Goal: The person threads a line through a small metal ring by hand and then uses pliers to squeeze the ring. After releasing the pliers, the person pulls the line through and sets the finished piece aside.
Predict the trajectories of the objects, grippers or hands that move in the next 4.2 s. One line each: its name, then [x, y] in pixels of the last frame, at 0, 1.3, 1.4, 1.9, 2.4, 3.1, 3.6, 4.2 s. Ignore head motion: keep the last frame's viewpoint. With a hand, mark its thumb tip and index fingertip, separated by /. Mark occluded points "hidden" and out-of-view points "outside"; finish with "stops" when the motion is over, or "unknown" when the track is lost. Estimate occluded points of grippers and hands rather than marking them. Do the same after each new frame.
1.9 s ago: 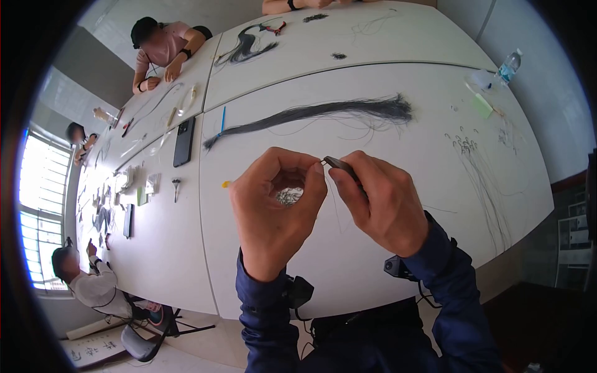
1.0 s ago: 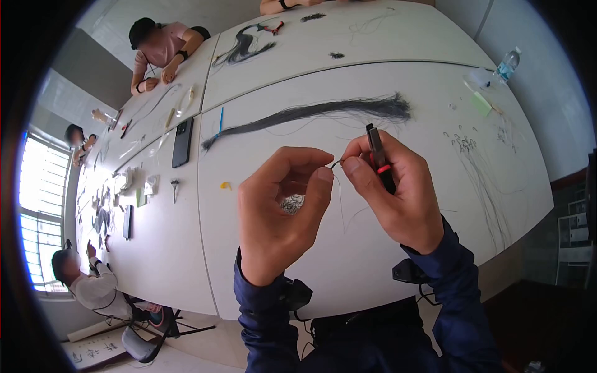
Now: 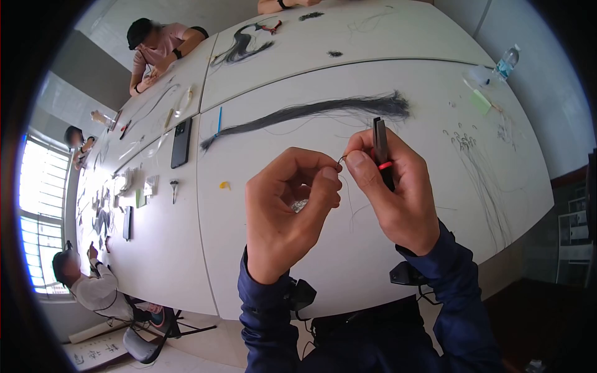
red and black pliers: [382, 155] [373, 183] [373, 183] [373, 182] [374, 179] [372, 166] [357, 153] [337, 174]
small metal hook ring: [342, 159] [330, 169] [330, 169] [330, 168] [330, 166] [329, 162] [310, 153] [309, 148]
thin dark line: [350, 198] [333, 199] [332, 199] [334, 200] [336, 200] [337, 198] [319, 191] hidden
left hand: [329, 171]/[332, 170] [318, 176]/[320, 171] [317, 176]/[319, 171] [318, 176]/[317, 167] [321, 175]/[317, 163] [321, 170]/[316, 162] [301, 160]/[297, 158] [300, 157]/[295, 155]
right hand: [354, 156]/[353, 161] [345, 170]/[345, 161] [345, 169]/[345, 160] [346, 177]/[343, 160] [342, 175]/[343, 159] [338, 169]/[348, 156] [357, 161]/[350, 161] [340, 171]/[327, 194]

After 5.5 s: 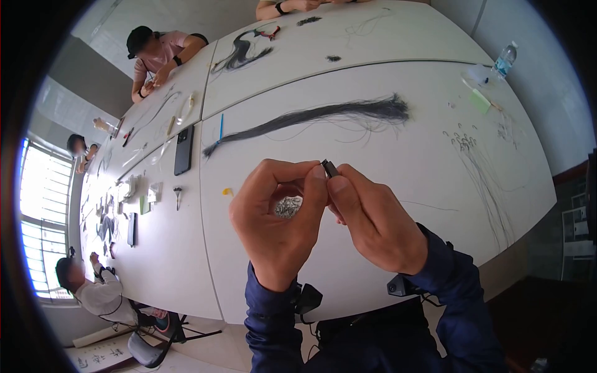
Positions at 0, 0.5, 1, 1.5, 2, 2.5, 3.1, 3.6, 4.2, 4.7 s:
red and black pliers: [332, 173] [332, 174] [355, 165] [320, 178] [309, 201] [340, 199] [377, 233] [378, 244] stops
small metal hook ring: [321, 164] [322, 168] [312, 156] [304, 152] [276, 148] [282, 142] [341, 167] [372, 194] [290, 150] hidden
thin dark line: hidden hidden [324, 195] [316, 192] [309, 189] [301, 186] [335, 221] [348, 216] [363, 211] hidden
left hand: [318, 172]/[311, 169] [319, 174]/[312, 172] [303, 163]/[301, 164] [284, 160]/[297, 158] [264, 154]/[281, 161] [274, 152]/[278, 146] [330, 176]/[327, 164] [356, 202]/[357, 189] [274, 163]/[288, 150] [322, 179]/[337, 152]
right hand: [334, 182]/[335, 200] [333, 185]/[342, 199] [357, 172]/[349, 181] [326, 193]/[328, 184] [315, 212]/[325, 210] [340, 209]/[350, 199] [360, 247]/[363, 229] [386, 221]/[399, 182] [412, 249]/[400, 253] unknown

